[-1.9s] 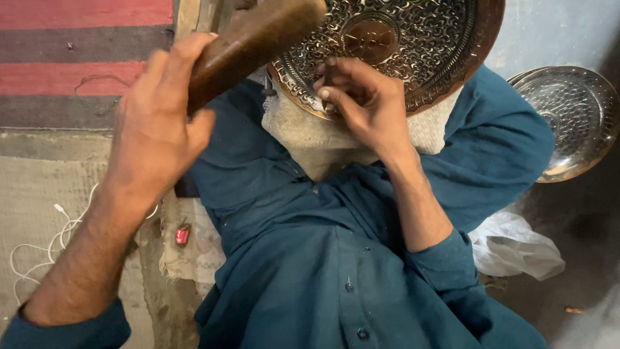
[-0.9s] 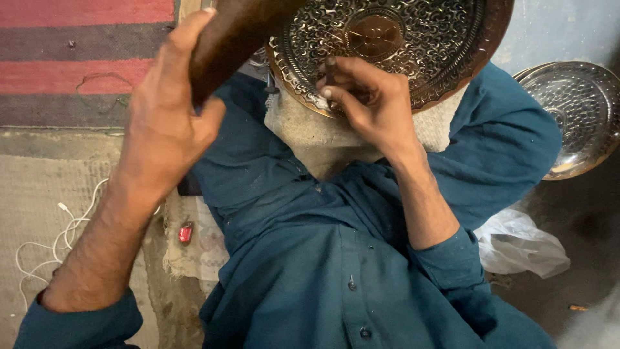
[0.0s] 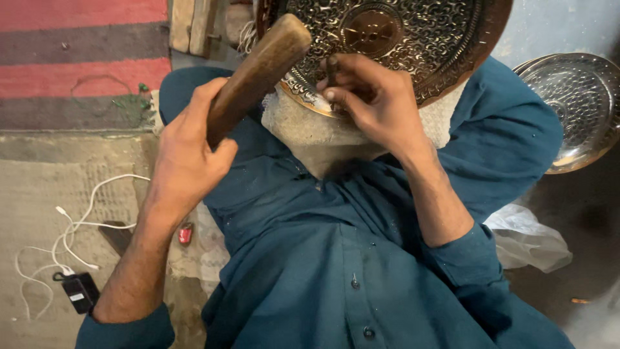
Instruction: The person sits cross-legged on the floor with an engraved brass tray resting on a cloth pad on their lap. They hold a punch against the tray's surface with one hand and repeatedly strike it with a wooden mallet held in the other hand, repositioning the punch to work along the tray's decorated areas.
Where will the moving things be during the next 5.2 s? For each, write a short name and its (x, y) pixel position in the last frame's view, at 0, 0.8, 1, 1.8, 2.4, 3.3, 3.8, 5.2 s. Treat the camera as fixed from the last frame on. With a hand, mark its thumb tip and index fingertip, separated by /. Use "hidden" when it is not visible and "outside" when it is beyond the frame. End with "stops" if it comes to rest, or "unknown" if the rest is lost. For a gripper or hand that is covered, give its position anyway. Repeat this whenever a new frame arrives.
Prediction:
wooden mallet: (247, 85) (289, 92) (300, 92) (310, 86) (313, 82) (303, 101) (292, 85) (275, 91)
small metal punch: (332, 80) (360, 100) (368, 98) (375, 88) (371, 91) (364, 97) (353, 100) (347, 104)
left hand: (225, 137)/(222, 81) (256, 142)/(265, 80) (269, 135)/(279, 75) (276, 119)/(290, 64) (277, 114)/(294, 65) (281, 143)/(281, 96) (257, 133)/(272, 80) (267, 142)/(260, 92)
right hand: (333, 94)/(332, 66) (358, 111)/(362, 82) (365, 109)/(369, 80) (375, 100)/(374, 73) (373, 101)/(370, 77) (363, 108)/(366, 84) (350, 112)/(355, 92) (350, 117)/(348, 92)

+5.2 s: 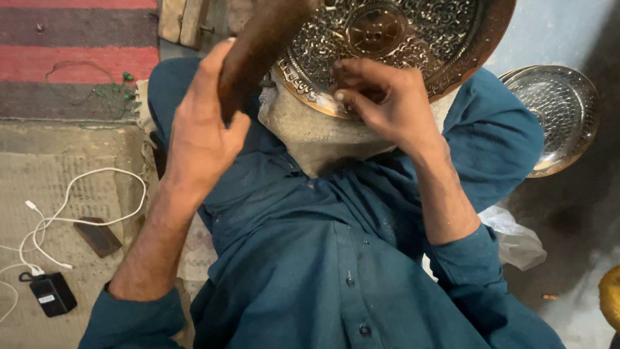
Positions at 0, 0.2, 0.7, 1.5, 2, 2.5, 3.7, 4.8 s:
wooden mallet: (254, 53) (256, 57) (264, 93) (236, 68) (257, 70) (268, 92) (260, 81) (249, 87)
small metal punch: (339, 80) (338, 81) (336, 84) (333, 89) (331, 89) hidden (324, 85) (330, 79)
left hand: (242, 119)/(235, 50) (243, 118)/(234, 55) (239, 122)/(241, 64) (244, 119)/(233, 65) (245, 127)/(242, 72) (244, 127)/(231, 70) (245, 118)/(234, 68) (245, 127)/(231, 80)
right hand: (341, 95)/(340, 64) (340, 96)/(340, 65) (339, 100)/(341, 72) (340, 102)/(336, 72) (340, 102)/(333, 80) (339, 102)/(330, 76) (333, 98)/(327, 72) (335, 93)/(330, 67)

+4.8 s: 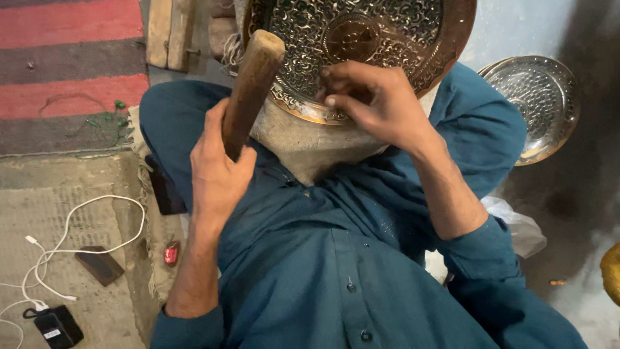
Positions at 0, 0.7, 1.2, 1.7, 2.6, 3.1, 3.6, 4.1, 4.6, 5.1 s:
wooden mallet: (246, 102) (226, 93) (246, 107) (236, 93) (247, 108) (230, 151) (247, 209) stops
small metal punch: (325, 87) (315, 94) (313, 96) (310, 97) (348, 84) (372, 76) (385, 113) (396, 142) (404, 166) (431, 148)
engraved brass tray: (352, 40) (352, 40) (352, 40) (352, 40) (352, 40) (352, 40) (340, 39) (340, 48) (330, 52) (330, 52)
left hand: (244, 143)/(227, 97) (234, 137)/(210, 91) (226, 138)/(218, 87) (222, 132)/(207, 83) (217, 138)/(211, 87) (222, 192)/(227, 151) (240, 109)/(228, 83) (238, 30)/(233, 5) (228, 101)/(222, 111) (218, 96)/(223, 88)
right hand: (333, 101)/(325, 75) (324, 108)/(316, 81) (321, 107)/(314, 80) (321, 109)/(311, 85) (318, 110)/(311, 85) (373, 83)/(376, 66) outside/(460, 5) (414, 86)/(416, 99) (393, 162)/(406, 170) (423, 157)/(424, 148)

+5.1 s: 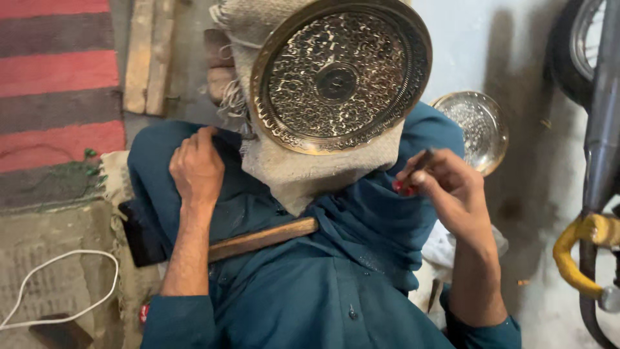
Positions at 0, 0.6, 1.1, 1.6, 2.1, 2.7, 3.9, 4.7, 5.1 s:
wooden mallet: (250, 241) (253, 243) (233, 212) (215, 147) (212, 139) (197, 142) (207, 126) (225, 137) (225, 131)
small metal punch: (418, 167) (321, 115) (293, 121) (292, 122) (292, 120) (293, 122) (291, 126) (288, 132) (286, 130)
left hand: (208, 136)/(213, 129) (251, 248)/(240, 231) (220, 248)/(217, 227) (197, 190)/(183, 144) (183, 170)/(191, 108) (179, 159)/(192, 102) (164, 168)/(173, 107) (168, 170)/(184, 113) (160, 169)/(182, 115)
right hand: (413, 175)/(412, 167) (317, 129)/(315, 106) (291, 133)/(290, 106) (288, 133)/(288, 110) (288, 131)/(289, 109) (291, 131)/(291, 107) (291, 137)/(291, 111) (287, 140)/(288, 114) (288, 140)/(287, 117)

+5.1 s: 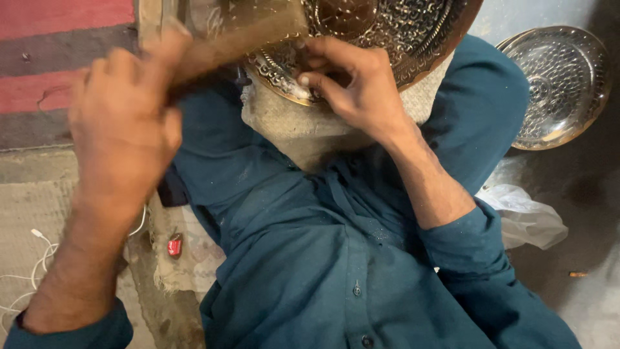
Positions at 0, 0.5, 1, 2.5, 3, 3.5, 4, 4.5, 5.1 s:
wooden mallet: (208, 58) (225, 82) (217, 65) (197, 66) (224, 65) (219, 50) (209, 43) (223, 72) (221, 58)
small metal punch: (303, 64) (312, 68) (313, 69) (321, 70) stops
left hand: (160, 105)/(169, 38) (204, 132)/(192, 80) (188, 125)/(187, 47) (186, 124)/(166, 66) (202, 118)/(187, 61) (192, 106)/(184, 33) (193, 107)/(194, 40) (193, 103)/(192, 36) (203, 112)/(191, 44)
right hand: (305, 78)/(304, 47) (312, 81)/(311, 51) (311, 82)/(312, 52) (319, 83)/(316, 51) (319, 84)/(324, 49) stops

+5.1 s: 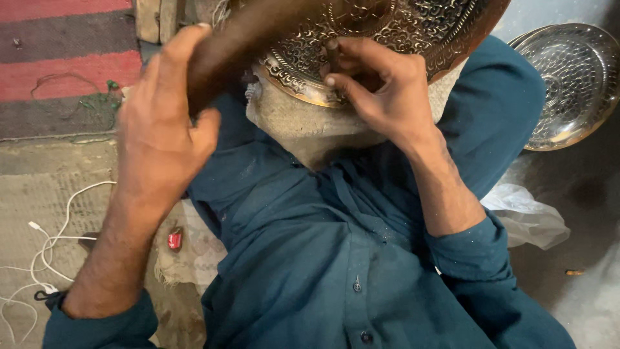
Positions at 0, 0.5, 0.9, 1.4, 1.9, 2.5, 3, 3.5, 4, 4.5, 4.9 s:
wooden mallet: (232, 50) (238, 54) (222, 38) (241, 68) (239, 64) (239, 56) (247, 76) (238, 74) (253, 65) (254, 84) (234, 70)
small metal punch: (334, 64) (331, 65) (333, 64) (338, 68) (340, 63) (338, 65) (336, 66) (344, 66) (346, 66) (344, 67) (350, 63)
left hand: (210, 107)/(201, 35) (189, 93)/(200, 28) (193, 100)/(181, 27) (231, 123)/(212, 73) (224, 118)/(211, 52) (226, 113)/(211, 50) (218, 112)/(212, 50) (235, 128)/(217, 80) (239, 131)/(227, 66) (226, 122)/(219, 59) (225, 124)/(209, 70)
right hand: (330, 78)/(338, 43) (332, 80)/(335, 45) (332, 78)/(335, 45) (338, 83)/(340, 47) (339, 81)/(342, 45) (341, 82)/(343, 44) (340, 82)/(339, 47) (348, 85)/(349, 47) stops

